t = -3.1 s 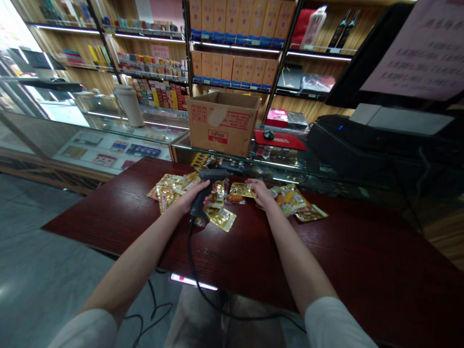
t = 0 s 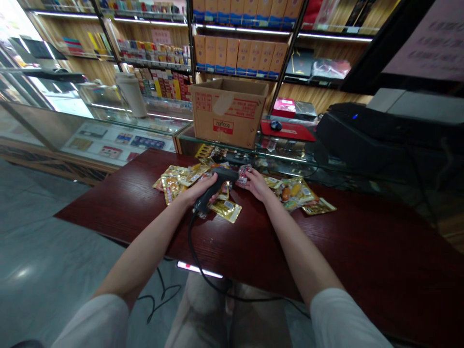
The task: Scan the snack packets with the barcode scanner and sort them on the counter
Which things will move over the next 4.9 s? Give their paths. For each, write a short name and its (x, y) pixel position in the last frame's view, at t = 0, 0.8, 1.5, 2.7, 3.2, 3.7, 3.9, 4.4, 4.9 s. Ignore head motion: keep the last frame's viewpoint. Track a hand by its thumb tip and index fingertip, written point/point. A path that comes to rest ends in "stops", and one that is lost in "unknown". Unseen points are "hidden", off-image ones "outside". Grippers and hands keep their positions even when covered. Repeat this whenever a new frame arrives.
black barcode scanner: (215, 185) (197, 176) (201, 179) (212, 190) (208, 184) (196, 176) (196, 178) (196, 178) (205, 185)
small clear orange snack packet: (244, 175) (261, 174) (264, 184) stops
gold foil snack packet: (224, 191) (224, 191) (220, 189) (247, 176) (251, 176) (256, 186) (262, 181) (263, 188) (263, 188)
small clear red snack packet: hidden hidden hidden hidden (224, 185) (224, 185) (224, 185) (227, 181) (237, 173)
left hand: (221, 172)/(224, 187) (198, 158)/(207, 169) (203, 163)/(214, 175) (217, 176)/(220, 191) (212, 169)/(219, 185) (197, 158)/(209, 168) (198, 158)/(209, 170) (199, 159)/(208, 173) (212, 172)/(216, 187)
right hand: (243, 170)/(244, 171) (259, 177)/(260, 174) (225, 192)/(231, 183) (250, 171)/(252, 176) (255, 172)/(255, 167) (250, 186)/(250, 183) (258, 184)/(256, 179) (224, 183)/(233, 177) (234, 171)/(238, 169)

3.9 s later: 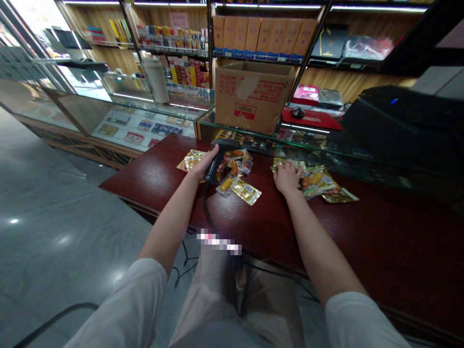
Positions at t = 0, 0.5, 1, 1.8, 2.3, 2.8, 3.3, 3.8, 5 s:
black barcode scanner: (217, 160) (217, 161) (227, 167) (224, 164) (216, 161) (218, 169) (231, 174) hidden (221, 168)
small clear red snack packet: (246, 165) (247, 164) (259, 157) (273, 154) (289, 168) (289, 168) (289, 168) (289, 168) hidden
gold foil snack packet: (247, 192) (247, 192) (247, 192) (247, 192) (246, 192) (258, 173) (259, 166) (268, 160) (288, 164)
small clear orange snack packet: (235, 168) (235, 168) (235, 168) (235, 168) (235, 168) (235, 168) (235, 168) (235, 168) (253, 163)
left hand: (220, 141)/(229, 154) (221, 142)/(228, 156) (234, 155)/(237, 169) (230, 152)/(232, 166) (221, 148)/(227, 162) (220, 156)/(229, 168) (233, 162)/(239, 177) unknown
right hand: (275, 171)/(273, 166) (242, 169)/(250, 164) (252, 156)/(256, 155) (266, 156)/(269, 152) (245, 194)/(251, 185) (261, 170)/(264, 168) (254, 171)/(260, 163) (270, 168)/(268, 153) (253, 168)/(251, 161)

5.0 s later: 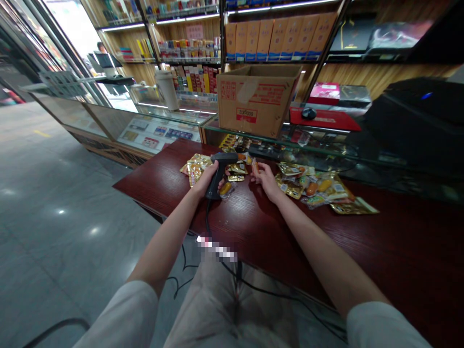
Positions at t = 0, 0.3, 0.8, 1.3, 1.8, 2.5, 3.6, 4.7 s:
small clear orange snack packet: (254, 167) (257, 168) (254, 172) (277, 172) (281, 177) (287, 184) stops
gold foil snack packet: (238, 169) (238, 169) (238, 169) (238, 169) (238, 169) (236, 167) (261, 159) (280, 161)
left hand: (218, 159)/(230, 173) (223, 163)/(234, 173) (227, 165)/(236, 178) (220, 159)/(233, 172) (211, 155)/(226, 169) (211, 154)/(226, 167) (221, 159)/(234, 173) (216, 155)/(229, 169)
right hand: (254, 173)/(253, 165) (259, 164)/(255, 168) (253, 175)/(250, 173) (273, 174)/(273, 168) (265, 180)/(271, 175) (236, 173)/(239, 170) (258, 171)/(268, 166) (285, 169)/(285, 157)

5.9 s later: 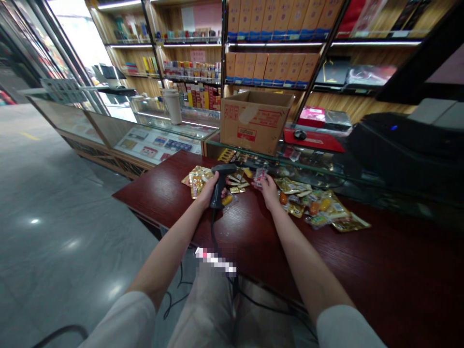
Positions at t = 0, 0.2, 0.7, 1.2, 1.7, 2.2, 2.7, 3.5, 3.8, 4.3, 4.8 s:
black barcode scanner: (220, 183) (224, 186) (226, 189) (227, 189) (219, 182) (218, 182) (225, 188) (225, 189) (225, 188) (211, 178) (209, 179)
small clear red snack packet: (260, 178) (256, 179) (255, 179) (259, 175) (279, 184) (274, 187) stops
small yellow-green snack packet: (248, 173) (248, 173) (248, 173) (248, 173) (248, 173) (248, 174) (257, 177) (252, 183) (252, 180) (281, 181) hidden
left hand: (218, 169)/(231, 183) (224, 174)/(236, 189) (229, 178)/(237, 193) (230, 178)/(236, 192) (217, 168)/(229, 181) (218, 168)/(230, 181) (227, 176)/(237, 187) (227, 176)/(236, 186) (226, 176)/(236, 187) (209, 167)/(221, 177) (208, 167)/(218, 175)
right hand: (260, 177)/(258, 176) (255, 179)/(257, 175) (256, 180)/(257, 175) (261, 177)/(259, 166) (272, 186)/(274, 182) (248, 178)/(247, 174) (257, 181)/(259, 176) (252, 180)/(251, 176) (249, 177)/(245, 174) (267, 184)/(273, 178) (234, 174)/(239, 170)

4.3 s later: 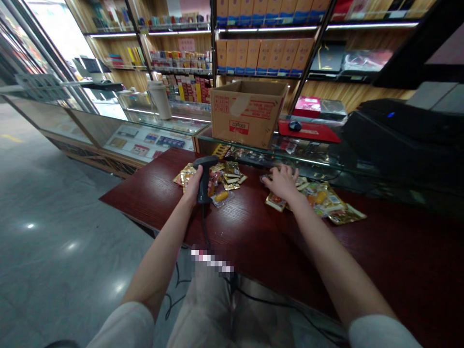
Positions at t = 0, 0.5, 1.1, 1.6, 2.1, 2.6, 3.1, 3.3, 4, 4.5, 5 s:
black barcode scanner: (204, 176) (201, 177) (214, 187) (215, 187) (207, 181) (209, 181) (210, 182) (210, 182) (216, 185) (213, 183) (213, 182)
gold foil snack packet: (232, 170) (233, 168) (243, 164) (241, 166) (279, 180) (279, 180) (279, 180) (279, 180) (279, 180) hidden hidden
gold foil snack packet: (233, 178) (233, 178) (233, 178) (233, 178) (233, 178) (233, 178) (234, 168) (241, 170) (241, 178) (254, 173) (279, 181)
left hand: (200, 164)/(214, 174) (199, 164)/(211, 172) (219, 173)/(225, 183) (218, 174)/(226, 184) (207, 167)/(218, 178) (209, 168)/(220, 179) (211, 169)/(221, 180) (212, 168)/(222, 179) (219, 174)/(228, 183) (214, 169)/(226, 181) (214, 168)/(226, 181)
right hand: (263, 178)/(268, 172) (228, 170)/(233, 165) (244, 160)/(244, 162) (243, 161)/(240, 162) (248, 177)/(248, 168) (240, 175)/(246, 169) (240, 178)/(242, 177) (246, 175)/(247, 173) (241, 178)/(243, 175) (266, 175)/(261, 167) (261, 189)/(266, 186)

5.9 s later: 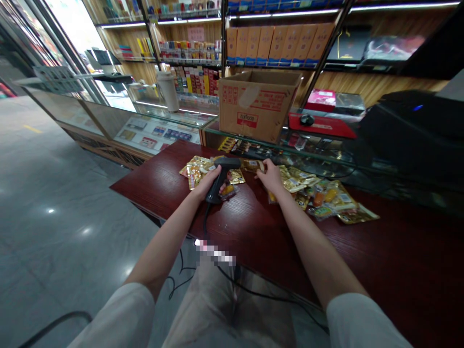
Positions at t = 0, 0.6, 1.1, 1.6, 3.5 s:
gold foil snack packet: (253, 166) (250, 172) (261, 162) (282, 173) (302, 178)
gold foil snack packet: (236, 177) (236, 177) (236, 177) (236, 177) (264, 164)
left hand: (223, 164)/(232, 174) (224, 167)/(234, 178) (220, 162)/(233, 175) (212, 158)/(225, 169) (217, 161)/(229, 175)
right hand: (258, 171)/(257, 167) (245, 178)/(246, 168) (265, 167)/(261, 161) (283, 183)/(276, 175) (266, 175)/(267, 160)

